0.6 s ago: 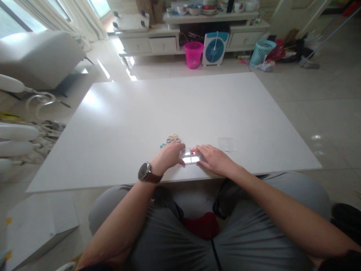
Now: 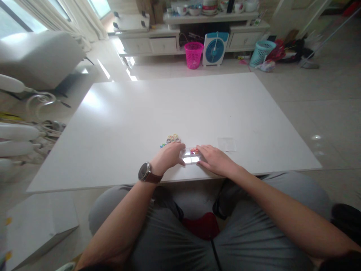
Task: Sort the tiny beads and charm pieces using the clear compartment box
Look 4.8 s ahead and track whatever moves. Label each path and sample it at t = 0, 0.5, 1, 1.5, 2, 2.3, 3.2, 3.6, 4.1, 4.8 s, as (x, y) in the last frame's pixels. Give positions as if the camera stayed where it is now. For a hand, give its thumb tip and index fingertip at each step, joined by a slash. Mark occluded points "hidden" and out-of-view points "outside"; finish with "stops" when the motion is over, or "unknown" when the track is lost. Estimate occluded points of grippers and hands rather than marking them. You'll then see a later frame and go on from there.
coral red bead: hidden hidden hidden (193, 149) (180, 143) (165, 150) stops
left hand: (184, 165)/(184, 153) (185, 164)/(184, 153) (192, 150)/(195, 152) (194, 150)/(195, 153) (177, 144)/(178, 146) (163, 150)/(162, 151) (159, 153)/(159, 151) (161, 152)/(159, 151) (162, 152)/(159, 151) (163, 150)/(162, 150)

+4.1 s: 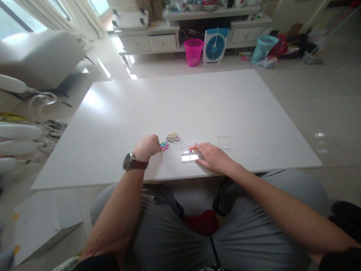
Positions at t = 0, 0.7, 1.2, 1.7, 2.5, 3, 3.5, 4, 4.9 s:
left hand: (162, 150)/(158, 149) (162, 148)/(161, 148) (188, 149)/(190, 151) (191, 149)/(188, 153) (192, 151)/(190, 150) (192, 152)/(192, 151) (191, 151)/(189, 154) (190, 151)/(188, 155) (191, 151)/(190, 152)

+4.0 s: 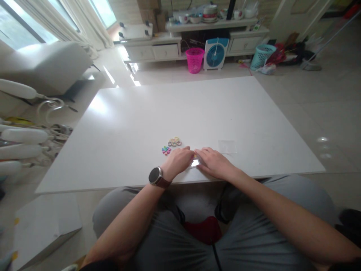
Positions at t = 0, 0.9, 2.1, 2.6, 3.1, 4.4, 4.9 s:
left hand: (192, 156)/(190, 160) (193, 156)/(192, 157) (156, 156)/(159, 156) (158, 153)/(160, 151) (158, 152)/(163, 148) (149, 160)/(152, 155) (179, 184)/(187, 180)

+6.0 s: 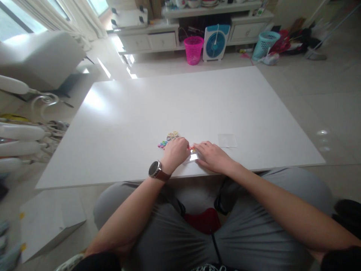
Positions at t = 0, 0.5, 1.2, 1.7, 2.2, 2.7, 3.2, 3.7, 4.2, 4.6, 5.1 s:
orange-red bead: (191, 148) (190, 148) (188, 148) (173, 157) (169, 164) (169, 164) (160, 154) (158, 154) (158, 151) (160, 149) hidden
left hand: (188, 148)/(188, 150) (190, 148)/(187, 151) (188, 147)/(188, 149) (171, 157)/(170, 159) (172, 155)/(174, 158) (166, 166)/(169, 163) (157, 156)/(159, 156) (153, 154)/(155, 154) (158, 152)/(157, 152) (159, 150)/(159, 149) (180, 145)/(181, 147)

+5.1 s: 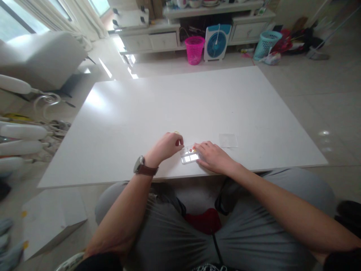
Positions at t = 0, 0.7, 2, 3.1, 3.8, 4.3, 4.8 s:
pink bead: (191, 151) (187, 147) (166, 152) (161, 151) (161, 151) hidden hidden
orange bead: (194, 148) hidden hidden (194, 148) (193, 147) (189, 145) (172, 148)
left hand: (181, 145)/(182, 147) (186, 145)/(186, 148) (164, 154)/(163, 151) (191, 149)/(193, 147) (191, 147)/(192, 148) (187, 146)/(187, 147) (171, 148)/(171, 148)

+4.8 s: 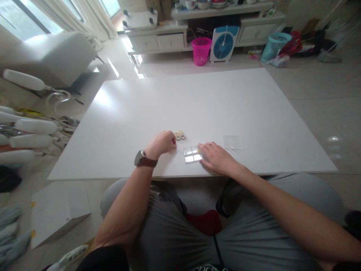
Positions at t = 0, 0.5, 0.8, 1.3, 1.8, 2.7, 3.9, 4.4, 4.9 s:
clear compartment box: (193, 154) (193, 154) (193, 154) (193, 154) (193, 154) (193, 154) (193, 154) (194, 151) (197, 147)
orange bead: (175, 147) (172, 148) (174, 148) (171, 148) (168, 149) hidden hidden hidden hidden
yellow bead: (199, 151) hidden hidden hidden (196, 148) (175, 145) (172, 150) hidden hidden
left hand: (174, 147)/(174, 147) (172, 147)/(172, 146) (172, 147)/(174, 146) (186, 143)/(187, 143) (196, 149)/(194, 151) (174, 142)/(173, 145) (172, 146)/(170, 145) (188, 162)/(188, 149) (194, 156)/(193, 148)
right hand: (201, 160)/(198, 146) (200, 160)/(197, 146) (200, 160)/(197, 146) (200, 160)/(197, 146) (200, 160)/(196, 146) (200, 160)/(197, 146) (200, 160)/(197, 146) (203, 158)/(200, 142) (224, 149)/(218, 140)

